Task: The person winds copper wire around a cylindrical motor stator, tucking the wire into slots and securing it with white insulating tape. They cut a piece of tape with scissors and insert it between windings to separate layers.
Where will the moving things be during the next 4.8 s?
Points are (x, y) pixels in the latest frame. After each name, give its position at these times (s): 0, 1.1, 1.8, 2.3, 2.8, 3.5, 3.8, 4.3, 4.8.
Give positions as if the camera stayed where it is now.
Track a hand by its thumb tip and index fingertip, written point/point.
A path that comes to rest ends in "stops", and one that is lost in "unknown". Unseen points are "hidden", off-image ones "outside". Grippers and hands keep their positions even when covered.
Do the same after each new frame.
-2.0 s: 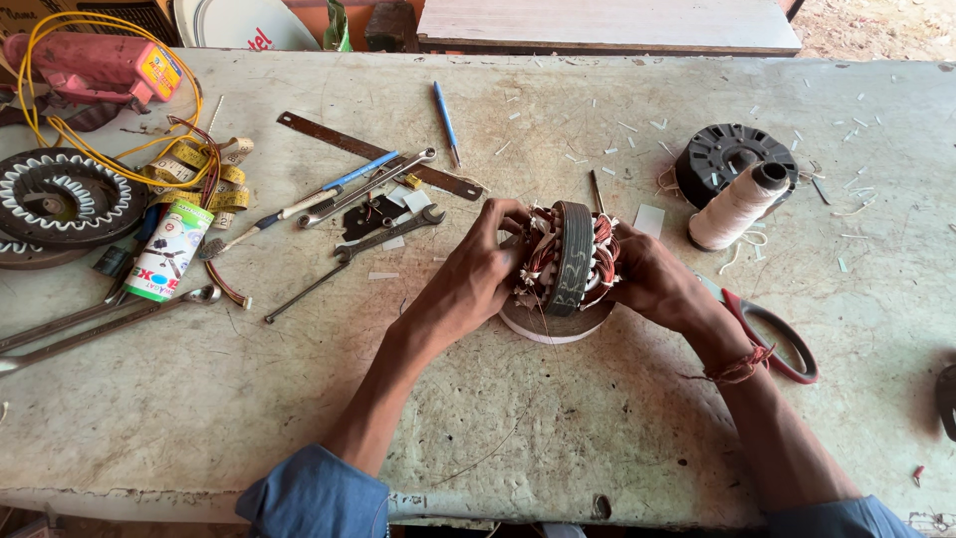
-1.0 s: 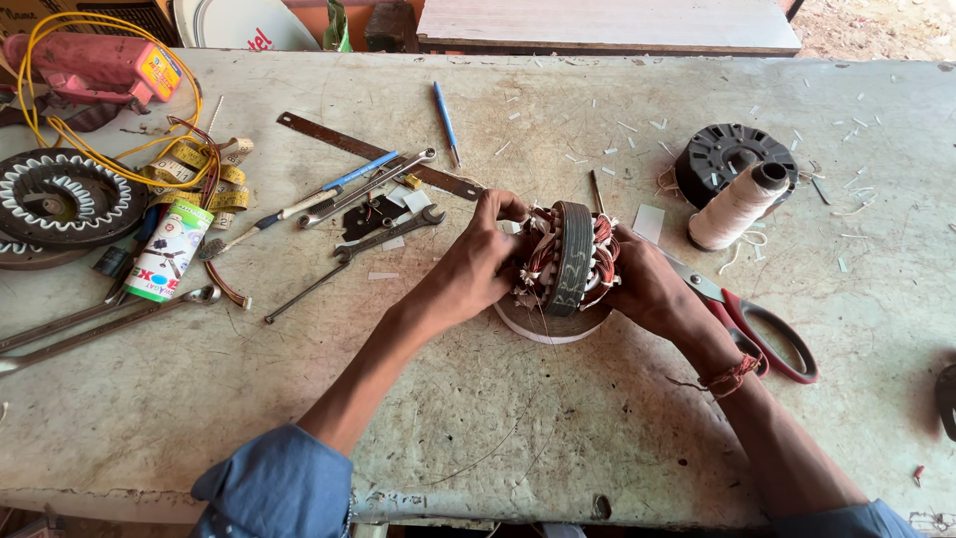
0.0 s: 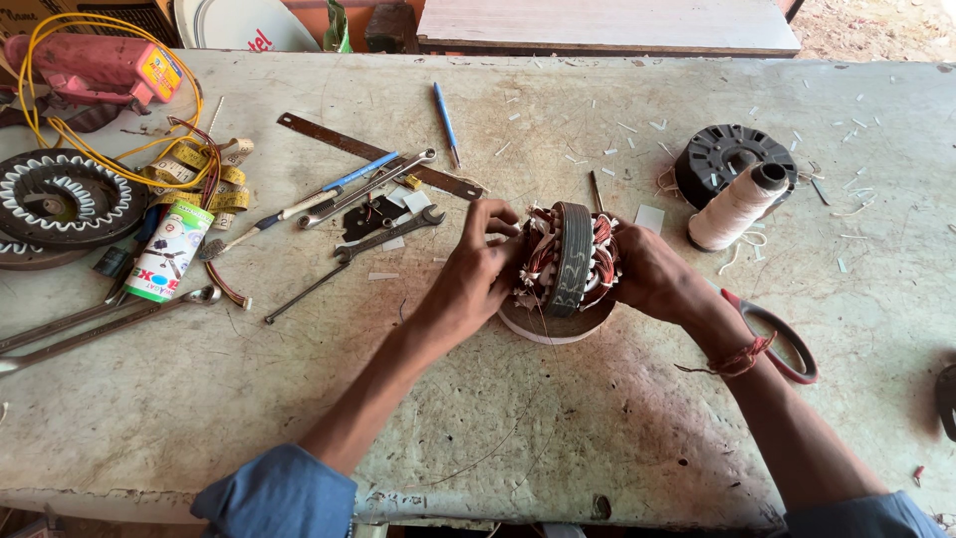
left hand: (525, 274)/(538, 244) (476, 252)/(457, 268) (473, 239)/(454, 243) (496, 264)/(524, 234) (465, 230)/(468, 246) (473, 270)/(505, 235) (479, 249)/(505, 242) (474, 266)/(504, 250) (474, 263)/(504, 248)
right hand: (590, 277)/(600, 269) (586, 279)/(591, 269) (582, 295)/(584, 277) (586, 286)/(581, 225) (578, 295)/(571, 271) (582, 284)/(586, 287) (586, 284)/(591, 260) (585, 285)/(588, 278) (586, 281)/(590, 260)

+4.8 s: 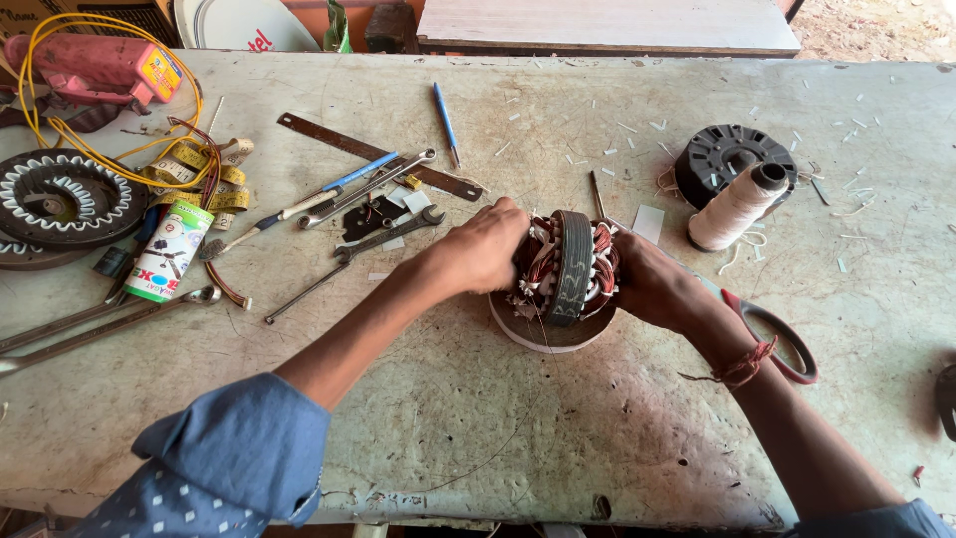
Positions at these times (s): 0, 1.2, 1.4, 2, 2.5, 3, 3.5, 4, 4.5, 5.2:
left hand: (474, 263)/(504, 248) (542, 328)/(530, 290) (540, 332)/(534, 288) (538, 327)/(531, 294) (540, 336)/(536, 282) (536, 325)/(533, 287) (534, 322)/(535, 282) (536, 326)/(533, 295) (531, 321)/(527, 297) (509, 306)/(508, 281)
right hand: (586, 281)/(590, 260) (587, 303)/(575, 291) (585, 303)/(576, 292) (597, 294)/(605, 302) (592, 289)/(595, 257) (590, 305)/(591, 306) (592, 299)/(581, 283) (588, 313)/(578, 307) (589, 303)/(585, 298) (618, 296)/(622, 304)

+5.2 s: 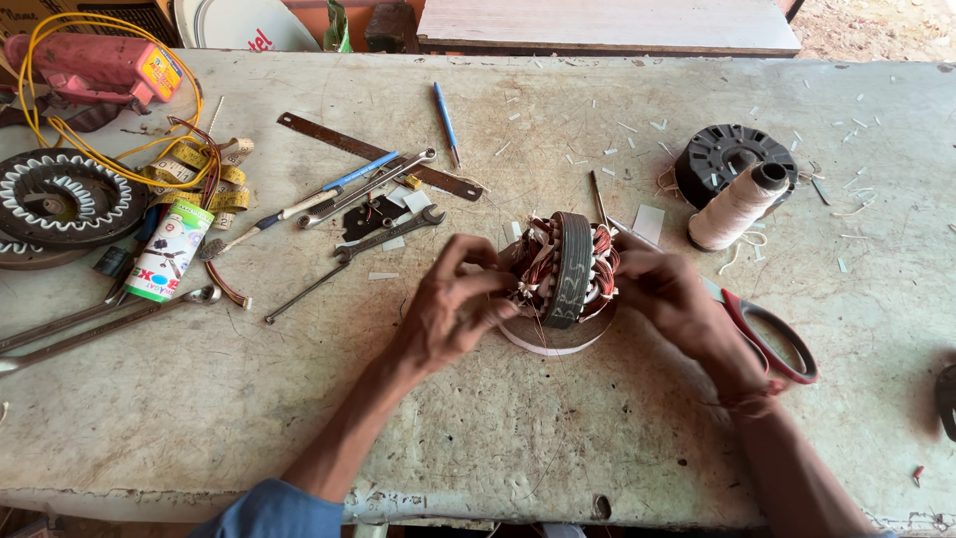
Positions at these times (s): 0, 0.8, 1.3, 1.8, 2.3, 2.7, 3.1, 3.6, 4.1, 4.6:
red-handled scissors: (717, 293) (717, 293) (717, 293) (717, 293) (717, 293) (717, 293) (717, 293) (717, 293) (717, 293) (689, 270)
white insulating strip: (648, 223) (641, 207) (604, 172) (607, 183) (614, 179) (607, 176) (612, 183) (541, 155) (495, 158) (479, 155)
small folded white insulation piece: (515, 229) (515, 229) (512, 226) (497, 219) stops
left hand: (509, 306)/(508, 281) (472, 225)/(475, 209) (517, 233)/(514, 218) (459, 179)/(465, 167) (474, 187)/(477, 175) (478, 188)/(481, 175) (474, 184)/(480, 174) (518, 197)/(507, 158) (472, 178)/(475, 175) (457, 171)/(446, 156)
right hand: (618, 296)/(622, 304) (623, 250)/(623, 215) (596, 215)/(599, 183) (615, 195)/(590, 175) (615, 191)/(606, 164) (604, 183)/(601, 162) (610, 176)/(612, 170) (556, 153)/(574, 108) (631, 198)/(638, 175) (707, 303)/(705, 278)

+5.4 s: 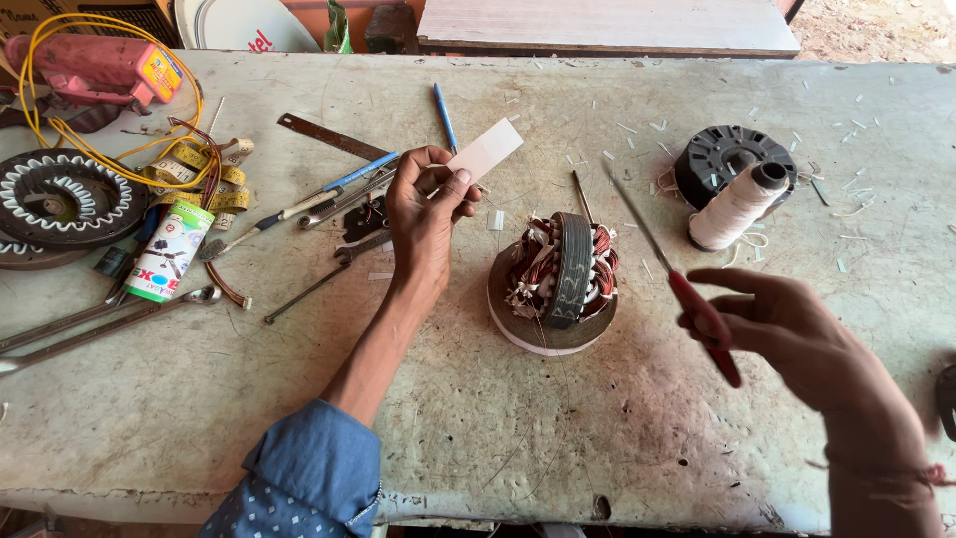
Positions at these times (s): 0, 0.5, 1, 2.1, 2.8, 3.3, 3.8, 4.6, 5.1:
red-handled scissors: (672, 276) (565, 305) (460, 284) (457, 269) (461, 272) (462, 272) (458, 270) (474, 248) (454, 268)
white insulating strip: (482, 154) (475, 154) (475, 170) (474, 176) (476, 178) (475, 180) (482, 188) (499, 212) (479, 188)
left hand: (465, 173)/(452, 159) (452, 166)/(442, 150) (443, 179)/(441, 158) (444, 181)/(442, 157) (447, 183)/(444, 159) (446, 185)/(442, 164) (446, 195)/(444, 174) (453, 215)/(449, 192) (459, 193)/(460, 202)
right hand: (702, 320)/(686, 272) (634, 383)/(538, 331) (433, 319)/(451, 305) (421, 302)/(441, 295) (425, 306)/(443, 292) (425, 310)/(444, 293) (419, 307)/(442, 293) (424, 314)/(459, 259) (414, 324)/(446, 279)

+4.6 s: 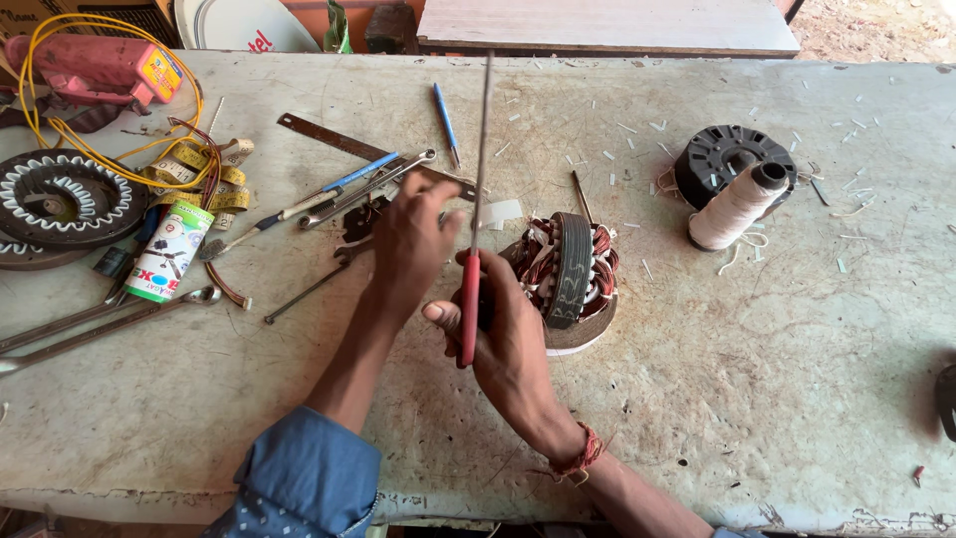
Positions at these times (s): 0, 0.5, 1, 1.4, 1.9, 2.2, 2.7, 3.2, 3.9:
red-handled scissors: (474, 248) (454, 268) (452, 263) (446, 284) (451, 275) (456, 267) stops
white insulating strip: (499, 212) (479, 188) (412, 154) (415, 147) (459, 178) (466, 192) (471, 189) (465, 187) (460, 188)
left hand: (453, 215)/(449, 192) (459, 193)/(460, 202) (403, 166)/(401, 150) (401, 161)/(392, 152) (438, 184)/(434, 167) (445, 191)/(443, 175) (450, 190)/(448, 178) (442, 191)/(442, 174) (442, 191)/(438, 174)
right hand: (424, 314)/(459, 259) (414, 324)/(446, 279) (414, 306)/(444, 283) (419, 323)/(435, 325) (419, 299)/(432, 321) (425, 286)/(435, 311) (432, 282)/(439, 310) (424, 285)/(431, 297) (423, 290)/(435, 306)

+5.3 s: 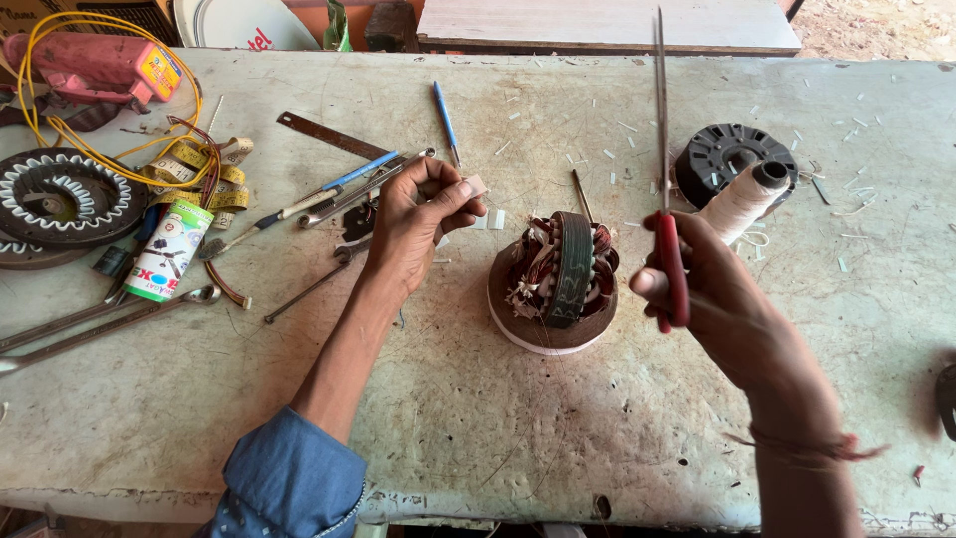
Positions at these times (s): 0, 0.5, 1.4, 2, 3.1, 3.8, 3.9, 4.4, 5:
red-handled scissors: (665, 212) (488, 275) (460, 272) (461, 268) (596, 178) (647, 230) stops
white insulating strip: (474, 187) (442, 166) (444, 171) (444, 175) (441, 176) (501, 200) (505, 197) (491, 192) (501, 189)
left hand: (470, 187)/(462, 183) (440, 168)/(445, 157) (446, 176)/(441, 153) (446, 181)/(444, 154) (440, 176)/(452, 162) (494, 200)/(499, 192) (499, 199)/(501, 192) (482, 186)/(481, 179) (498, 196)/(501, 179)
right hand: (636, 280)/(631, 235) (476, 317)/(457, 301) (433, 311)/(450, 295) (425, 306)/(454, 310) (554, 256)/(561, 206) (653, 210)/(649, 215) (609, 188)/(609, 164) (495, 208)/(496, 182) (510, 191)/(512, 180)

